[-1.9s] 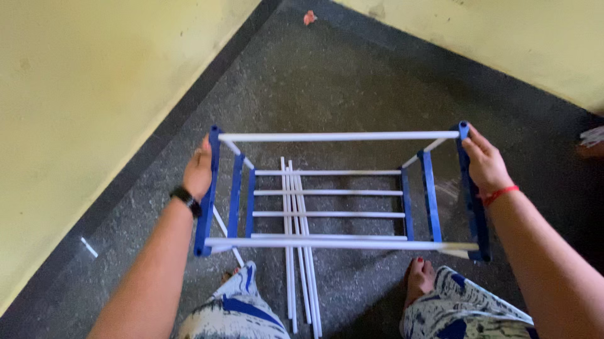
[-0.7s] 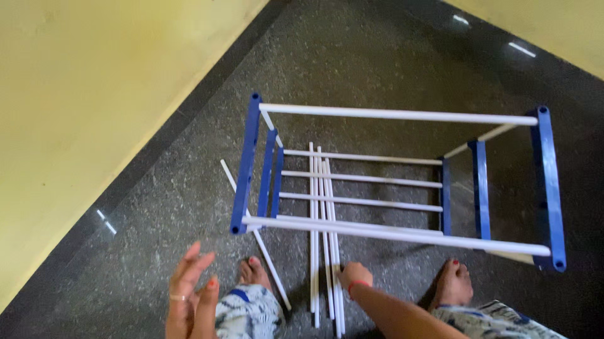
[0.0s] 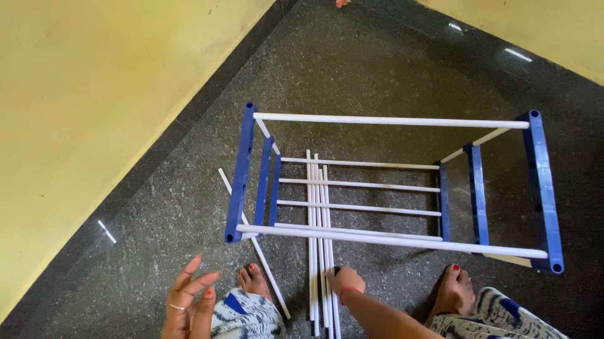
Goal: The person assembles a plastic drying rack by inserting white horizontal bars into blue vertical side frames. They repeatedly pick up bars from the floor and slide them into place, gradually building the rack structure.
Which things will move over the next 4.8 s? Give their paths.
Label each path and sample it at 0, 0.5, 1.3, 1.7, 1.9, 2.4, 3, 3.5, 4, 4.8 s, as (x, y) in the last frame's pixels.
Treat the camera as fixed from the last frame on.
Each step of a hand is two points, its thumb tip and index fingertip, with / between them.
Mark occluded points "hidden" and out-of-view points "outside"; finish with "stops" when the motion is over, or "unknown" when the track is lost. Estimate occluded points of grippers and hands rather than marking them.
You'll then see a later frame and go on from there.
blue and white plastic rack: (377, 193) (377, 193) (377, 193) (377, 193) (377, 193) (384, 185) (370, 165) (358, 145) (363, 144) (359, 175)
white plastic rod: (331, 250) (332, 254) (335, 256) (342, 266) (370, 274) (375, 263) (378, 282) (410, 310) outside (491, 220)
left hand: (210, 293)/(211, 280) (212, 294)/(214, 281) (207, 297)/(215, 284) (213, 287)/(220, 275) (214, 290)/(221, 276) (259, 249)/(242, 204) (256, 221)/(243, 185) (258, 185)/(243, 161) (261, 178)/(239, 164) (221, 205)/(209, 176)
right hand: (329, 275)/(342, 275) (327, 275)/(334, 274) (333, 283)/(341, 282) (342, 295)/(351, 288) (360, 312)/(367, 313) (366, 281)/(369, 282) (364, 291)/(366, 296) (396, 313)/(392, 322) outside (557, 216)/(538, 195)

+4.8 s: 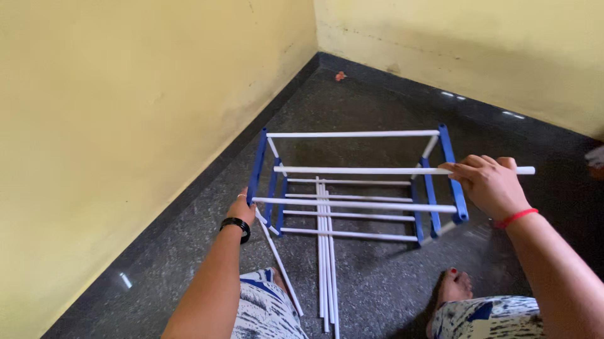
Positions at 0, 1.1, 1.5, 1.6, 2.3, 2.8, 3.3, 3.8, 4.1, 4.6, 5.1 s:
blue and white plastic rack: (353, 186) (359, 196) (360, 196) (360, 196) (360, 196) (359, 196) (361, 196) (360, 195) (360, 195) (363, 194) (366, 196)
white plastic rod: (404, 170) (382, 183) (381, 184) (379, 184) (378, 187) (377, 191) (385, 185) (381, 185) stops
left hand: (254, 206)/(246, 187) (260, 193)/(252, 177) (260, 193)/(252, 176) (260, 193)/(252, 176) (261, 193)/(252, 177) (261, 192)/(253, 177) (262, 193)/(253, 177) (261, 193)/(253, 176) (262, 194)/(254, 176) (267, 198)/(258, 179) (266, 200)/(259, 182)
right hand: (454, 177)/(443, 167) (428, 190)/(419, 181) (428, 190)/(417, 181) (427, 191)/(416, 181) (425, 195)/(416, 186) (424, 198)/(416, 191) (429, 194)/(421, 186) (427, 192)/(418, 183) (424, 194)/(416, 186) (427, 194)/(420, 187) (416, 193)/(415, 191)

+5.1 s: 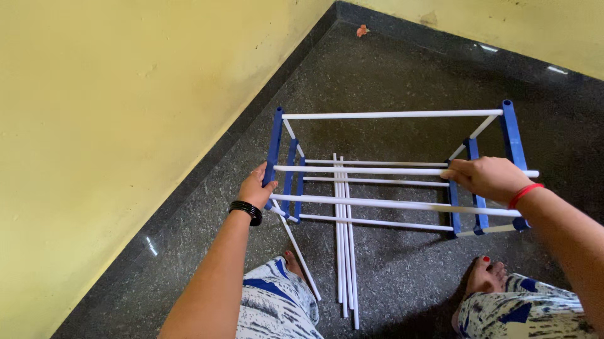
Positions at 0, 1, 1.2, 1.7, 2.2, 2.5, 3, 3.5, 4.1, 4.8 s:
blue and white plastic rack: (387, 175) (386, 175) (385, 173) (386, 172) (368, 172) (362, 171) (362, 170) (370, 170) (387, 173) (392, 174)
white plastic rod: (406, 171) (400, 173) (400, 172) (398, 170) (374, 167) (364, 169) (365, 165) (376, 167) (398, 171) (404, 172)
left hand: (274, 183)/(266, 163) (273, 181)/(265, 164) (272, 182)/(267, 163) (271, 178)/(261, 160) (280, 169)/(265, 141) (364, 172)/(371, 152) (378, 165)/(398, 159) (385, 171)/(393, 159) (270, 175)/(264, 162) (273, 181)/(268, 160)
right hand: (450, 178)/(449, 174) (429, 180)/(431, 170) (425, 178)/(428, 171) (424, 176)/(427, 172) (497, 182)/(492, 146) (496, 192)/(514, 161) (493, 193)/(499, 173) (495, 188)/(512, 148) (413, 177)/(406, 163) (414, 176)/(409, 170)

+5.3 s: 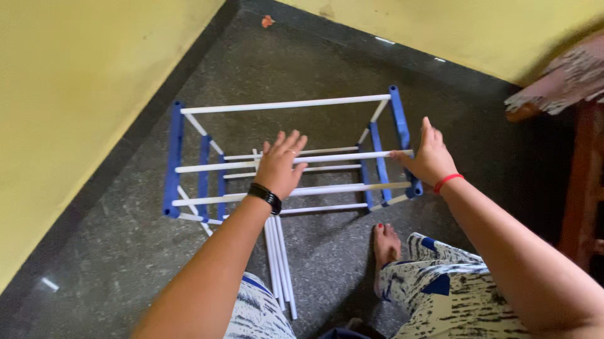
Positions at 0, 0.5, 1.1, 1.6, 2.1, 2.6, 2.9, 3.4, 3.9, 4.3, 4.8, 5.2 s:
blue and white plastic rack: (294, 162) (285, 163) (283, 159) (301, 158) (306, 162) (305, 161) (305, 161) (307, 161) stops
white plastic rod: (294, 161) (287, 155) (285, 152) (305, 156) (308, 158) (309, 153) (310, 154) (314, 154) (312, 161) (316, 157) (312, 157) (320, 157)
left hand: (305, 165)/(304, 136) (322, 153)/(339, 144) (323, 149)/(336, 142) (188, 173)/(171, 152) (179, 177)/(172, 163) (181, 176)/(171, 161) (179, 175)/(170, 160) (179, 176)/(172, 160) (183, 176)/(175, 161) (179, 175)/(177, 162) (186, 171)/(177, 158) (185, 173)/(177, 159)
right hand: (392, 158)/(425, 117) (400, 168)/(406, 138) (398, 167)/(404, 138) (373, 158)/(366, 143) (367, 154)/(375, 157) (368, 149)/(380, 149) (368, 149)/(377, 155) (360, 160)/(369, 153) (354, 165)/(356, 164) (344, 163)/(352, 155) (346, 160)/(346, 161) (343, 164)/(337, 150)

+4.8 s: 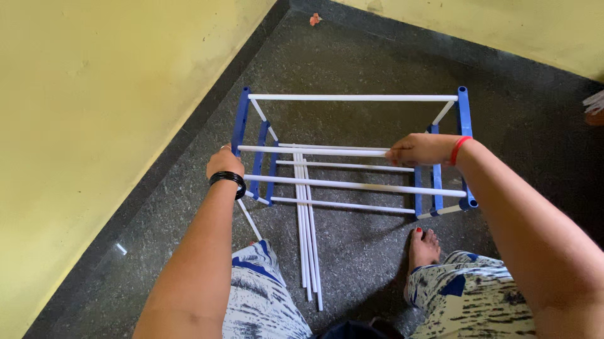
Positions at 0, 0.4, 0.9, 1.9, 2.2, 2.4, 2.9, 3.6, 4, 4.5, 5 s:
white plastic rod: (353, 153) (361, 153) (351, 153) (390, 202) (381, 215) (369, 204) (360, 200) (359, 200) (355, 215) (355, 197) (354, 197)
left hand: (236, 160)/(230, 147) (236, 161)/(230, 148) (240, 161)/(231, 147) (242, 147)/(225, 138) (219, 188)/(215, 173) (255, 205)/(241, 185) (261, 190)/(256, 180) stops
right hand: (388, 157)/(387, 158) (384, 161)/(379, 146) (382, 152)/(383, 166) (424, 202)/(418, 193) (388, 220)/(395, 216) (379, 211)/(386, 209) (375, 209)/(380, 201) (378, 211)/(381, 199) (368, 225)/(372, 216) (370, 205)/(374, 196) (365, 199)/(371, 210)

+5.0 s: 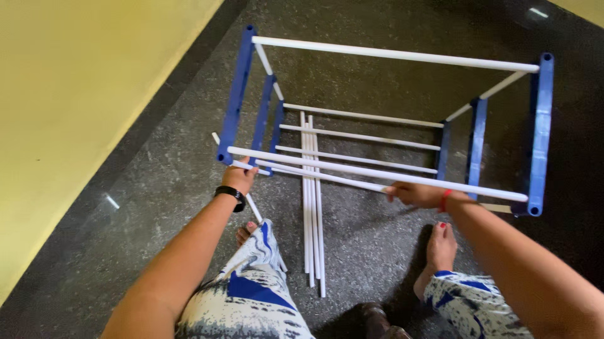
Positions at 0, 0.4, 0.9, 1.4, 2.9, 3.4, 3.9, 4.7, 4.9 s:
blue and white plastic rack: (375, 127) (351, 124) (347, 124) (347, 122) (356, 118) (353, 120) (361, 128) stops
white plastic rod: (373, 186) (348, 181) (346, 184) (341, 182) (351, 172) (348, 186) (351, 195) (336, 202) (336, 202)
white plastic rod: (319, 214) (319, 214) (319, 214) (319, 214) (319, 214) (319, 214) (319, 214) (327, 206) (335, 209)
left hand: (257, 168)/(251, 157) (247, 168)/(241, 162) (243, 166)/(238, 161) (292, 203)/(292, 193) (355, 177)/(365, 170) (360, 192)/(368, 189) (288, 201)/(278, 208) (240, 208)/(242, 204) (235, 208)/(238, 205)
right hand: (387, 192)/(391, 203) (388, 193)/(389, 187) (383, 197)/(387, 192) (382, 197)/(384, 190) (469, 198)/(471, 198) (472, 196)/(472, 196) (381, 210)/(390, 194) (342, 246)/(331, 245) (346, 243)/(338, 241)

